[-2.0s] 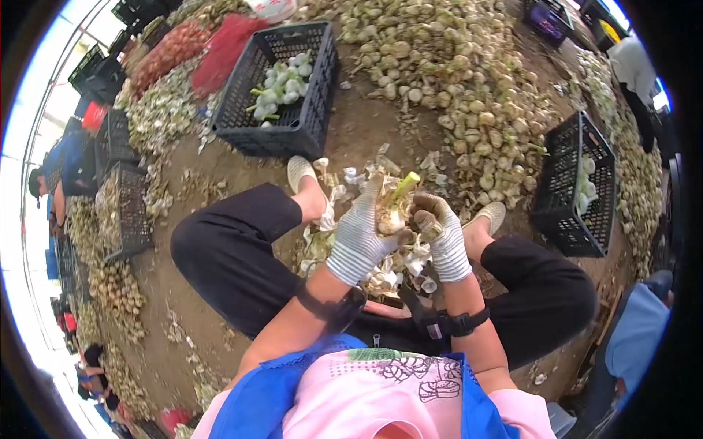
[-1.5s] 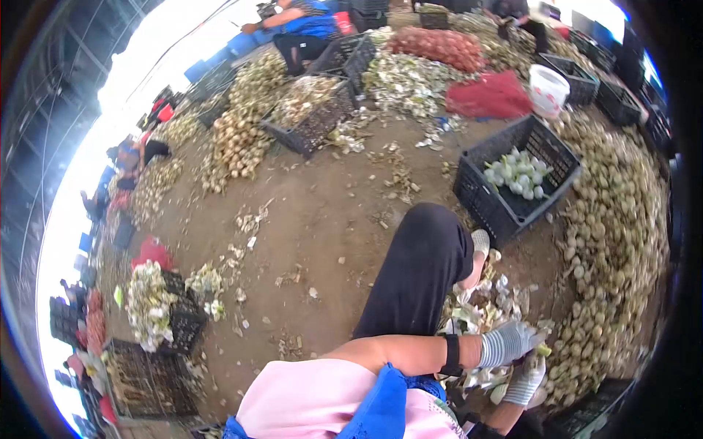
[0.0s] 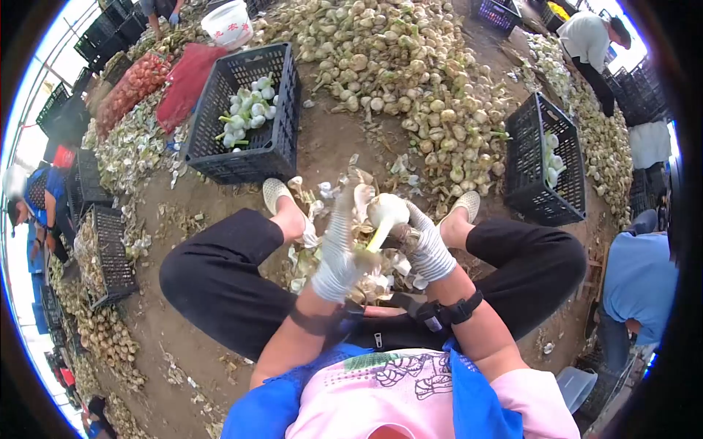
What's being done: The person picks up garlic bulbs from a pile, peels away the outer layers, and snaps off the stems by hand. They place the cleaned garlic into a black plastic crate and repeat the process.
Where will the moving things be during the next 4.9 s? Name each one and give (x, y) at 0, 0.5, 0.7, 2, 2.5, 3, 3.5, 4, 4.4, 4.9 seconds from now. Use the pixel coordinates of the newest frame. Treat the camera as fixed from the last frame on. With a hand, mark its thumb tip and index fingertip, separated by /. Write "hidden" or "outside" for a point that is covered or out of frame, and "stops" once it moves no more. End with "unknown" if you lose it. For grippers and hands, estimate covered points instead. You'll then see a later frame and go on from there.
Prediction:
garlic bulb with green stem: (388, 212) (393, 222) (394, 216) (419, 219) (422, 213) (423, 212) (427, 216) (422, 220) (423, 218) (445, 194)
left hand: (385, 259)/(352, 186) (359, 210)/(359, 208) (378, 228)/(371, 214) (364, 227)/(360, 215) (400, 222)/(401, 203) (406, 220)/(400, 202) (372, 205)/(366, 198) (390, 206)/(385, 202) (411, 218)/(400, 206) (373, 201)/(374, 195)
right hand: (390, 229)/(386, 203) (398, 238)/(393, 207) (398, 231)/(398, 204) (426, 224)/(409, 207) (415, 224)/(418, 201) (435, 218)/(411, 208) (445, 228)/(409, 215) (436, 228)/(411, 219) (443, 223)/(408, 223) (478, 201)/(450, 197)

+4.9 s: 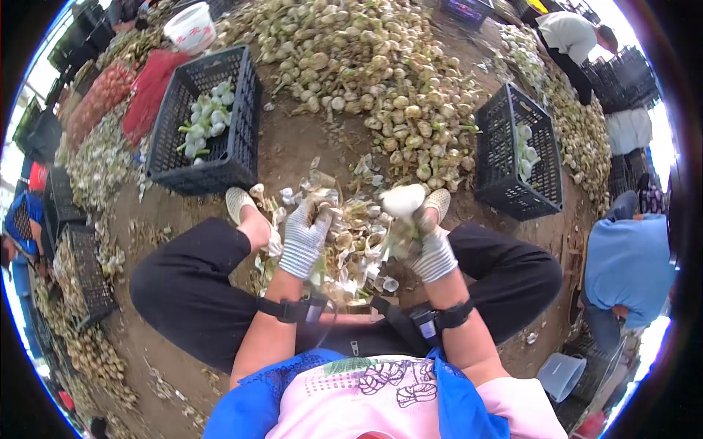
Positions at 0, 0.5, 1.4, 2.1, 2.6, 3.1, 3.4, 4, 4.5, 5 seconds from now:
handful of small garlic bulbs: hidden hidden hidden (373, 119) (355, 128) hidden hidden hidden hidden hidden
large garlic bulb with green stem: hidden hidden (455, 159) (471, 140) (458, 133) (396, 188) (366, 214) (356, 214) (312, 211) (371, 225)
left hand: (328, 212)/(329, 205) (373, 224)/(371, 196) (428, 196)/(417, 188) (364, 109)/(366, 115) (360, 134)/(347, 123) (402, 205)/(395, 150) (368, 236)/(359, 189) (351, 240)/(335, 207) (286, 221)/(305, 186) (352, 229)/(351, 219)
right hand: (439, 208)/(410, 204) (471, 176)/(456, 170) (452, 165)/(464, 155) (467, 135)/(472, 132) (471, 130)/(473, 127) (414, 180)/(403, 176) (376, 206)/(370, 199) (362, 231)/(360, 222) (363, 234)/(363, 206) (367, 241)/(370, 213)

